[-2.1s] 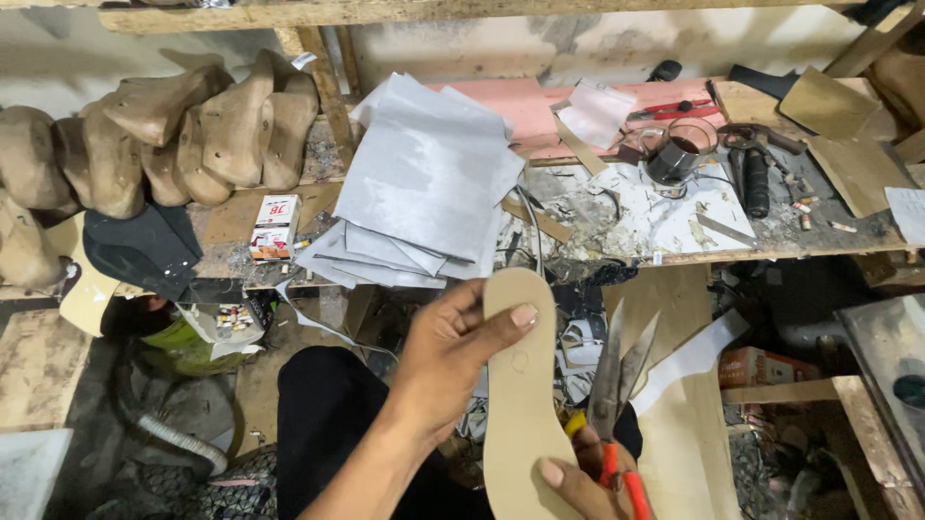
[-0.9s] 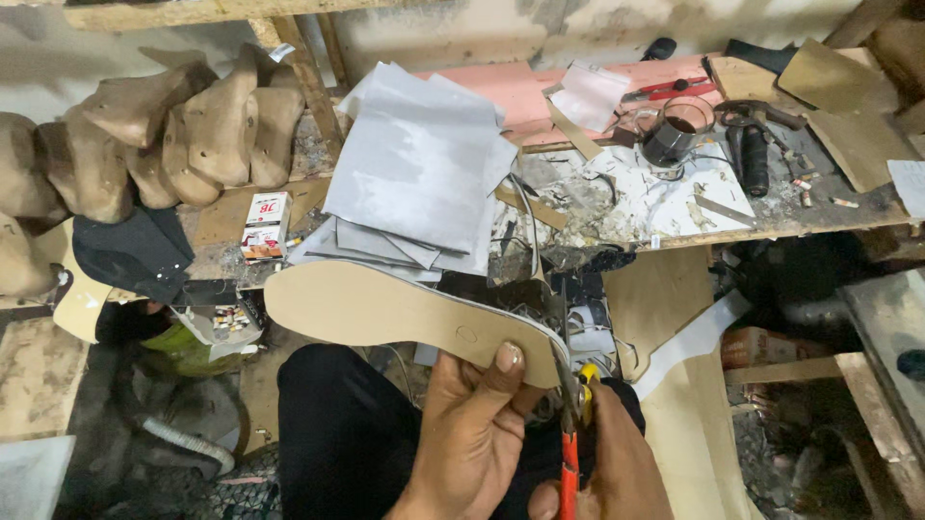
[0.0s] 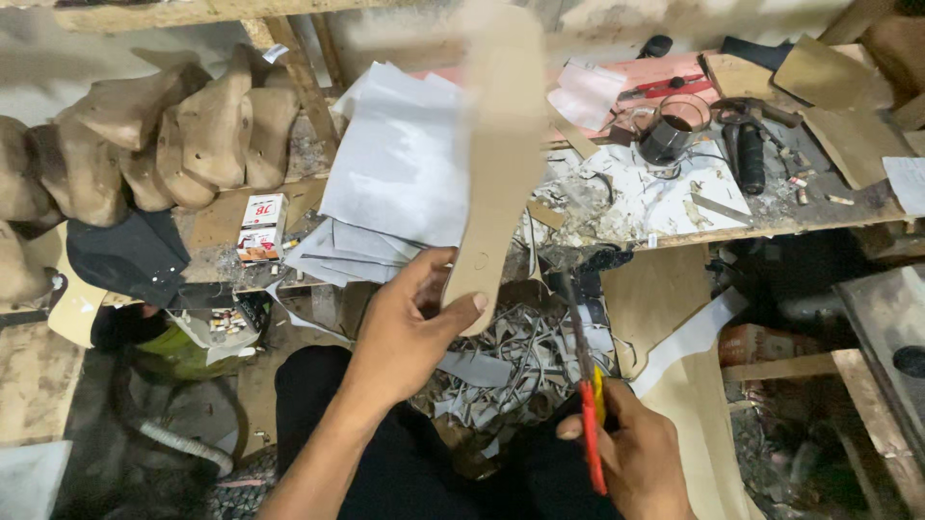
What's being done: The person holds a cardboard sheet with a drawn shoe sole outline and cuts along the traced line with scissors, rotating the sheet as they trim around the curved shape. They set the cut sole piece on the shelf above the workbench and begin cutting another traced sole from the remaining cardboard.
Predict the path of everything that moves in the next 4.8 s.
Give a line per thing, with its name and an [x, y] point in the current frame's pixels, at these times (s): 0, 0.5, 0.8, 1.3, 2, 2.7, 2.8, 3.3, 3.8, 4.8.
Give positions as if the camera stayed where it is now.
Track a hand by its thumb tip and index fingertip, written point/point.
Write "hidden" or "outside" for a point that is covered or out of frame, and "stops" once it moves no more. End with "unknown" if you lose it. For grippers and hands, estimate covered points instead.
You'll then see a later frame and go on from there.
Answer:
scissors with red and yellow handles: [587, 378] [606, 362] [573, 363] [580, 376] [586, 367] [630, 347] [650, 328] [618, 328] [603, 343] [611, 394]
cut tan insole with grey backing: [499, 166] [498, 396] [509, 402] [517, 387] [509, 388] [502, 306] [540, 309] [535, 366] [550, 362] [512, 334]
left hand: [484, 298]/[468, 255] [501, 307]/[488, 248] [510, 315]/[496, 259] [487, 290]/[479, 260] [534, 333]/[537, 316] [407, 310]/[394, 287] [441, 339]/[427, 313] [537, 346]/[540, 315] [539, 395]/[545, 361] [465, 287]/[475, 256]
right hand: [575, 417]/[579, 385] [567, 394]/[579, 375] [566, 384]/[569, 372] [548, 410]/[556, 381] [565, 389]/[574, 367] [590, 366]/[587, 349] [599, 352]/[602, 340] [572, 357]/[594, 331] [576, 354]/[600, 334] [569, 417]/[580, 383]

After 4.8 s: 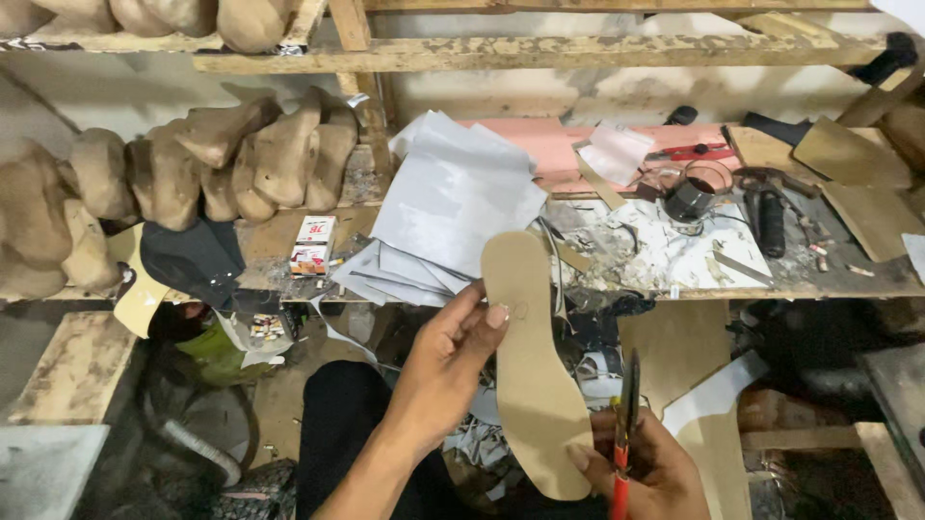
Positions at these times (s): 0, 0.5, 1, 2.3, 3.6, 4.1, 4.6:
scissors with red and yellow handles: [624, 438] [726, 407] [665, 408] [606, 233] [577, 457] [578, 453] [582, 464]
cut tan insole with grey backing: [532, 364] [464, 143] hidden hidden [400, 39] stops
cardboard sheet with traced sole outline: hidden hidden hidden hidden [487, 233] [449, 217] [437, 214]
left hand: [494, 312]/[504, 286] [437, 267]/[429, 237] [444, 174]/[429, 158] [533, 427]/[519, 423] [525, 332]/[500, 280] [522, 352]/[483, 295] [520, 354]/[480, 297]
right hand: [581, 456]/[594, 424] [670, 417]/[687, 407] [627, 432]/[644, 420] [599, 263]/[628, 243] [568, 426]/[537, 425] [535, 467]/[535, 440] [559, 474]/[550, 432]

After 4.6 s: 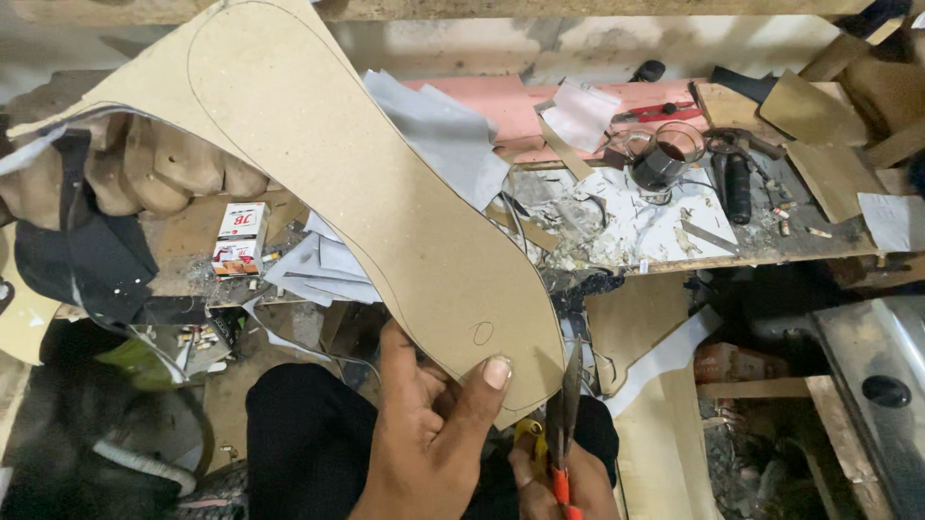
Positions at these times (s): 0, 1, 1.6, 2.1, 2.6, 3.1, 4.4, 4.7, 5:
scissors with red and yellow handles: [558, 451] [556, 453] [553, 455] [558, 451] [544, 428] [547, 427] [552, 440] stops
cardboard sheet with traced sole outline: [387, 209] [382, 235] [383, 244] [416, 259] [432, 260] [454, 271] [469, 340] [459, 346] [484, 375]
left hand: [493, 369]/[444, 300] [496, 369]/[437, 288] [489, 373]/[430, 288] [497, 385]/[458, 305] [486, 356]/[456, 288] [498, 371]/[472, 301] [482, 356]/[479, 317] [475, 351]/[475, 314] [492, 367]/[490, 338]
right hand: [535, 463]/[525, 421] [523, 465]/[518, 431] [529, 461]/[517, 427] [526, 462]/[524, 407] [528, 454]/[513, 436] [524, 449]/[510, 408] [541, 471]/[517, 410] [531, 470]/[516, 431] [530, 461]/[512, 404]

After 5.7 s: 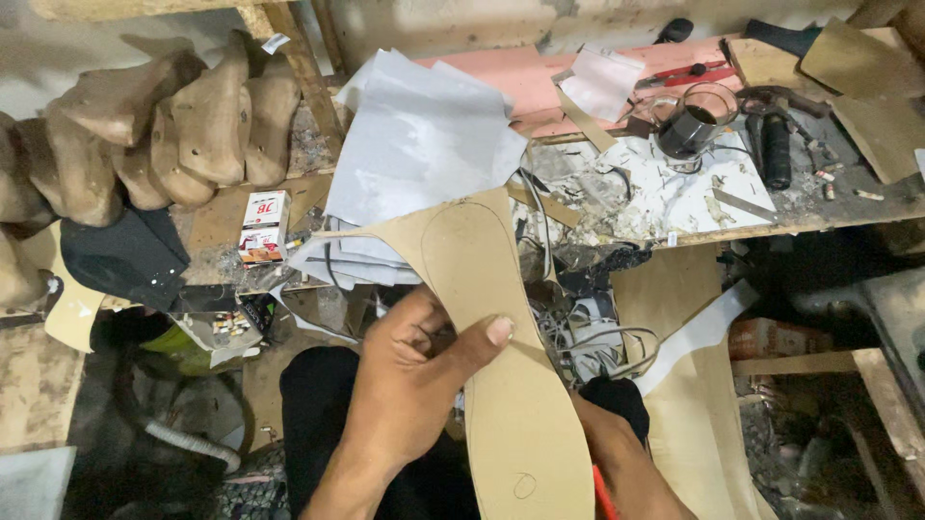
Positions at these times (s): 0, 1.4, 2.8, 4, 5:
scissors with red and yellow handles: [594, 474] hidden [567, 379] [623, 405] [582, 377]
cardboard sheet with traced sole outline: [509, 368] [540, 411] [509, 428] [423, 460] [346, 363]
left hand: [500, 329]/[497, 303] [520, 342]/[517, 318] [518, 324]/[523, 317] [525, 373]/[519, 380] [530, 320]/[525, 300]
right hand: [540, 455]/[528, 381] [547, 423]/[534, 369] [544, 402]/[527, 371] [614, 438]/[627, 425] [542, 397]/[532, 373]

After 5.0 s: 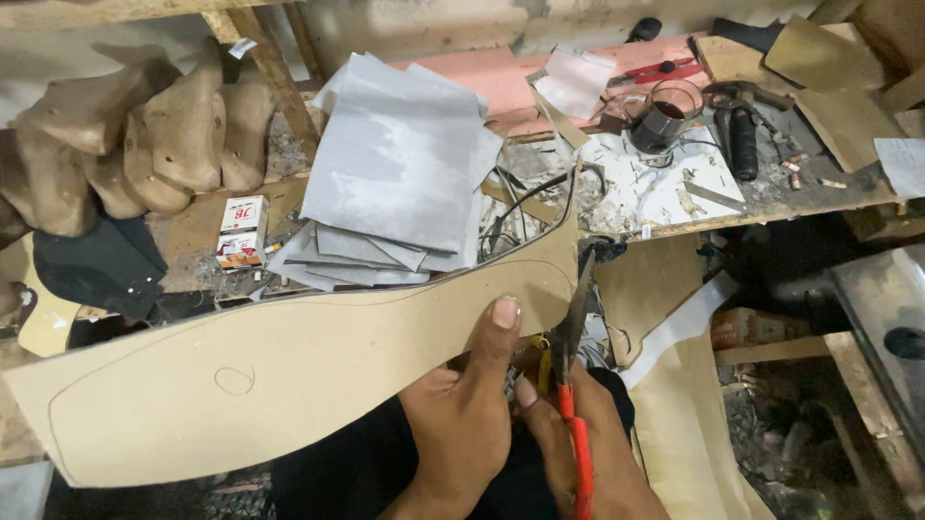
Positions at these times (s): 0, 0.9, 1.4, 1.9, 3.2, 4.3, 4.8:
scissors with red and yellow handles: [564, 368] [586, 353] [591, 368] [592, 380] [586, 407] [587, 388] [584, 393]
cardboard sheet with traced sole outline: [325, 361] [308, 259] [313, 204] [362, 153] [442, 200] [486, 268] [490, 298]
left hand: [506, 312]/[502, 294] [517, 281]/[510, 261] [514, 283]/[508, 258] [507, 288]/[504, 263] [519, 361]/[528, 341] [514, 334]/[496, 286] [513, 333]/[502, 300]
right hand: [525, 390]/[515, 366] [543, 372]/[548, 385] [551, 382]/[554, 398] [559, 401]/[562, 381] [568, 432]/[578, 422] [581, 439]/[553, 386] [564, 432]/[551, 400]

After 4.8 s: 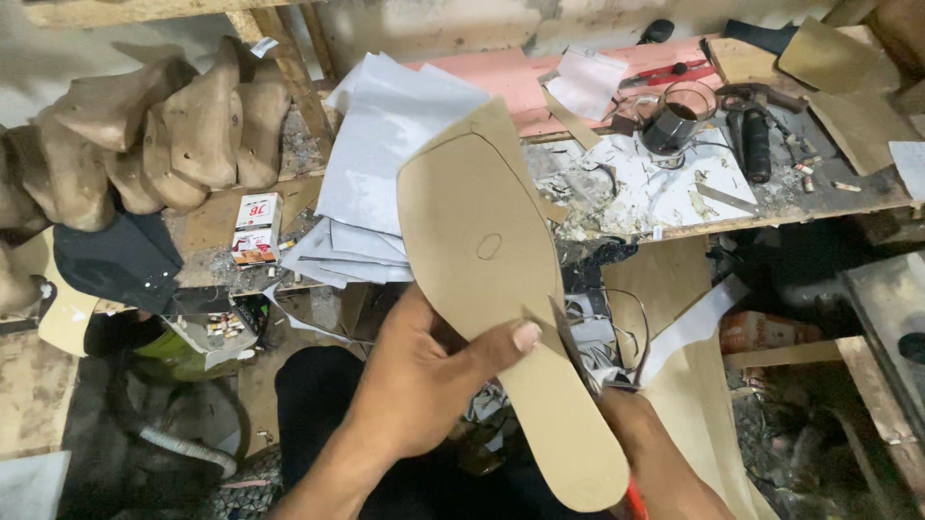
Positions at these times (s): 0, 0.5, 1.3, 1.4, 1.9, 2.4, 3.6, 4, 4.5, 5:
scissors with red and yellow handles: [593, 393] [603, 379] [578, 371] [588, 387] [582, 402] [570, 401] [571, 382] [576, 388] [588, 387] [607, 386]
cardboard sheet with traced sole outline: [503, 296] [512, 312] [495, 331] [512, 352] [511, 365] [493, 378] [511, 413] [501, 411] [478, 434] [435, 431]
left hand: [525, 330]/[514, 298] [538, 338]/[529, 315] [507, 314]/[493, 292] [516, 326]/[496, 297] [520, 343]/[501, 302] [494, 313]/[488, 284] [527, 322]/[529, 319] [526, 320]/[536, 305] [543, 350]/[551, 333] [534, 351]/[538, 345]
right hand: [572, 432]/[559, 399] [569, 424]/[560, 403] [564, 428]/[562, 414] [566, 419]/[560, 407] [584, 417]/[572, 402] [568, 432]/[565, 387] [562, 406]/[533, 346] [553, 409]/[536, 364] [557, 413]/[544, 372] [581, 410]/[591, 395]

